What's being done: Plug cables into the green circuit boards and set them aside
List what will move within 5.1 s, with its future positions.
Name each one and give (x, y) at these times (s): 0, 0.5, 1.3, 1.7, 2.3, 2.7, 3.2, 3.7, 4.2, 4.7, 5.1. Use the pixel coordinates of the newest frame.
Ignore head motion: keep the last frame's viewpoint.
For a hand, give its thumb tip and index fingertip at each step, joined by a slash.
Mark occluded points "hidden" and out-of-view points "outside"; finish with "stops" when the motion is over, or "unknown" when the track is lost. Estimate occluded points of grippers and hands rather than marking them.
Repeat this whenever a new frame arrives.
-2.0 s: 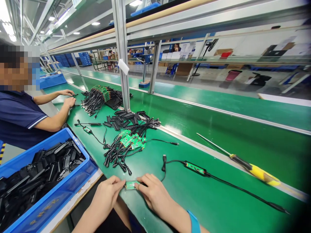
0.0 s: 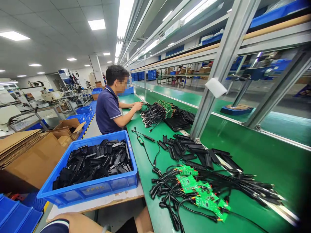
green circuit board with black cables: hidden hidden hidden hidden hidden (189, 179) outside outside outside outside outside
black plastic casing: hidden hidden hidden hidden hidden hidden hidden (163, 141) outside outside outside

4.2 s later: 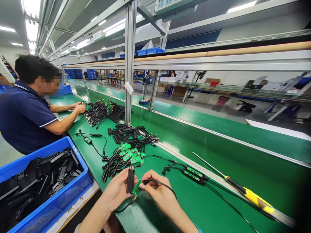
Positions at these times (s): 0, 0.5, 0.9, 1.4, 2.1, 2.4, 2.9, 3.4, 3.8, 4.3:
green circuit board with black cables: (137, 188) (137, 197) (138, 200) (140, 199) (140, 197) (136, 201) (138, 206) (138, 206) (139, 207) (133, 205)
black plastic casing: (130, 181) (135, 195) (136, 197) (138, 198) (139, 196) (136, 202) hidden hidden hidden hidden
left hand: (131, 173)/(133, 168) (136, 192)/(139, 184) (137, 192)/(142, 194) (138, 192)/(144, 194) (143, 198)/(142, 200) (134, 203)/(138, 196) (137, 205)/(140, 205) (136, 205)/(141, 203) (135, 206)/(141, 203) (126, 209)/(134, 194)
right hand: (140, 184)/(143, 184) (138, 190)/(141, 188) (140, 189)/(144, 187) (140, 190)/(144, 193) (142, 190)/(140, 187) (142, 227)/(145, 228) (146, 204)/(144, 208) (148, 208)/(142, 204) (148, 213)/(142, 204) (142, 212)/(135, 208)

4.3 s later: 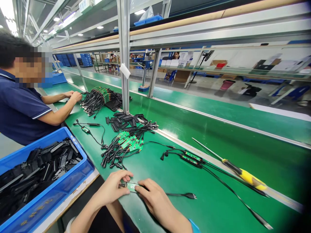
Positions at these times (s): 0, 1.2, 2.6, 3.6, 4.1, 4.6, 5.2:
green circuit board with black cables: (132, 188) (133, 187) (190, 164) (192, 162) stops
green circuit board with black cables: hidden hidden hidden (151, 161) (147, 172) (144, 181) (138, 178)
black plastic casing: hidden hidden hidden hidden hidden (109, 120) (132, 170)
left hand: (125, 191)/(133, 177) (125, 184)/(128, 186) (136, 201)/(143, 199) (144, 160)/(145, 158) (115, 126)/(118, 124) (116, 125)/(117, 124) (132, 170)/(137, 164)
right hand: (140, 193)/(134, 190) (140, 192)/(136, 190) (198, 169)/(191, 165) (156, 161)/(147, 152) unknown

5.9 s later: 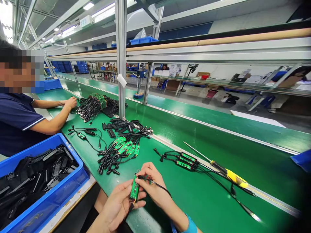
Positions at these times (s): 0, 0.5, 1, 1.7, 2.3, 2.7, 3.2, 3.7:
green circuit board with black cables: (135, 189) (135, 185) (129, 185) (132, 187) (132, 187) (127, 188) stops
left hand: (135, 185)/(140, 180) (136, 186)/(135, 186) (128, 184)/(132, 181) (128, 185)/(133, 187) (128, 185)/(133, 185) (117, 191)/(125, 183) (120, 188)/(124, 190) (116, 188)/(119, 187)
right hand: (137, 179)/(137, 179) (138, 180)/(134, 175) (135, 194)/(136, 198) (138, 188)/(133, 188) (138, 189)/(138, 191) (135, 192)/(129, 192) stops

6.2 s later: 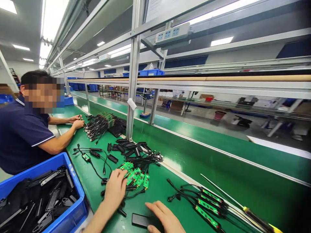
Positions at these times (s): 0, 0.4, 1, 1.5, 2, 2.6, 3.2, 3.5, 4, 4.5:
green circuit board with black cables: hidden (129, 159) (172, 217) (152, 219) (148, 224) (148, 229) (145, 227) (136, 232) outside outside
black plastic casing: (142, 221) (144, 225) (146, 222) (130, 199) (143, 218) (147, 226) (145, 225) outside hidden hidden
left hand: (125, 180)/(128, 174) (127, 160)/(125, 162) (146, 225)/(149, 209) (131, 199)/(129, 192) (144, 220)/(145, 212) (152, 231)/(151, 220) (146, 229)/(142, 228) (136, 232)/(138, 227) outside outside
right hand: (150, 228)/(144, 206) (151, 224)/(147, 219) (178, 211)/(169, 208) (153, 219)/(145, 220) (152, 215)/(153, 215) (149, 217)/(150, 212) (151, 219)/(147, 217) outside outside outside

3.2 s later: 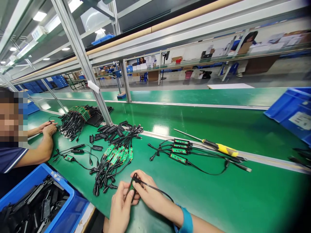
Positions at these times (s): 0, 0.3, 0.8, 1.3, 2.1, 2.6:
green circuit board with black cables: (133, 188) (129, 194) (135, 198) (136, 199) (132, 201) (133, 199)
black plastic casing: (133, 187) (130, 196) hidden hidden hidden hidden
left hand: (134, 189)/(132, 189) (128, 194)/(131, 190) (130, 198)/(136, 195) (131, 198)/(136, 195) (121, 209)/(130, 193) (124, 202)/(129, 201)
right hand: (136, 181)/(133, 180) (135, 227)/(135, 215) (143, 198)/(144, 202) (145, 200)/(143, 199) (140, 205)/(136, 205) (140, 202)/(138, 204)

